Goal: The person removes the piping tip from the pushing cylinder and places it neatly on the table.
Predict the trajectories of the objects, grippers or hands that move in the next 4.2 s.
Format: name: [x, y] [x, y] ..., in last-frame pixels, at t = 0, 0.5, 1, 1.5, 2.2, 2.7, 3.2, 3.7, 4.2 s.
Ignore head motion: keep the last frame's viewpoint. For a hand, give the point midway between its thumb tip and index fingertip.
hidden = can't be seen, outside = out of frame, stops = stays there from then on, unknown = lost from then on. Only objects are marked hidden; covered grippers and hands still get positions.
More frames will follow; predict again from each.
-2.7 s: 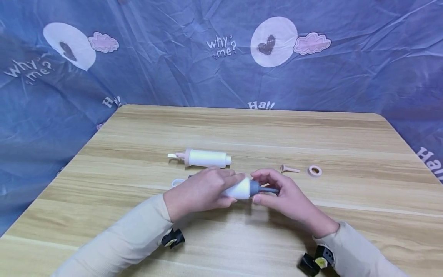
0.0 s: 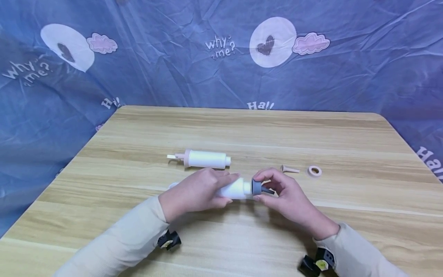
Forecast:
white piping cylinder with gray plunger cap: [218, 188] [209, 189] [202, 189] [200, 188] stops
left hand: [240, 190] [231, 192] [223, 192] [222, 191] [220, 192] [226, 192] [247, 191] [256, 192] [257, 193]

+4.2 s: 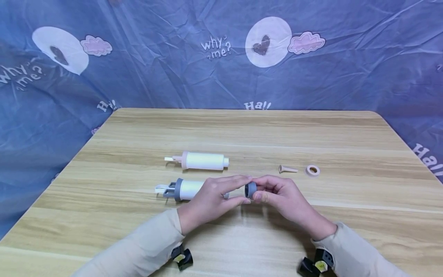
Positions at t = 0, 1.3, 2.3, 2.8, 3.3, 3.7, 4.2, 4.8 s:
gray coupler ring: [251, 190] [243, 186] [249, 189] [249, 189] [248, 186] [250, 187] [253, 186] [272, 182]
gray piping tip: hidden [254, 185] [240, 189] [239, 189] [239, 187] [240, 189] [243, 188] [258, 184]
left hand: [256, 193] [247, 187] [252, 190] [253, 191] [252, 189] [254, 190] [257, 187] [271, 184]
right hand: [256, 191] [266, 187] [261, 192] [260, 194] [262, 184] [256, 190] [258, 189] [278, 180]

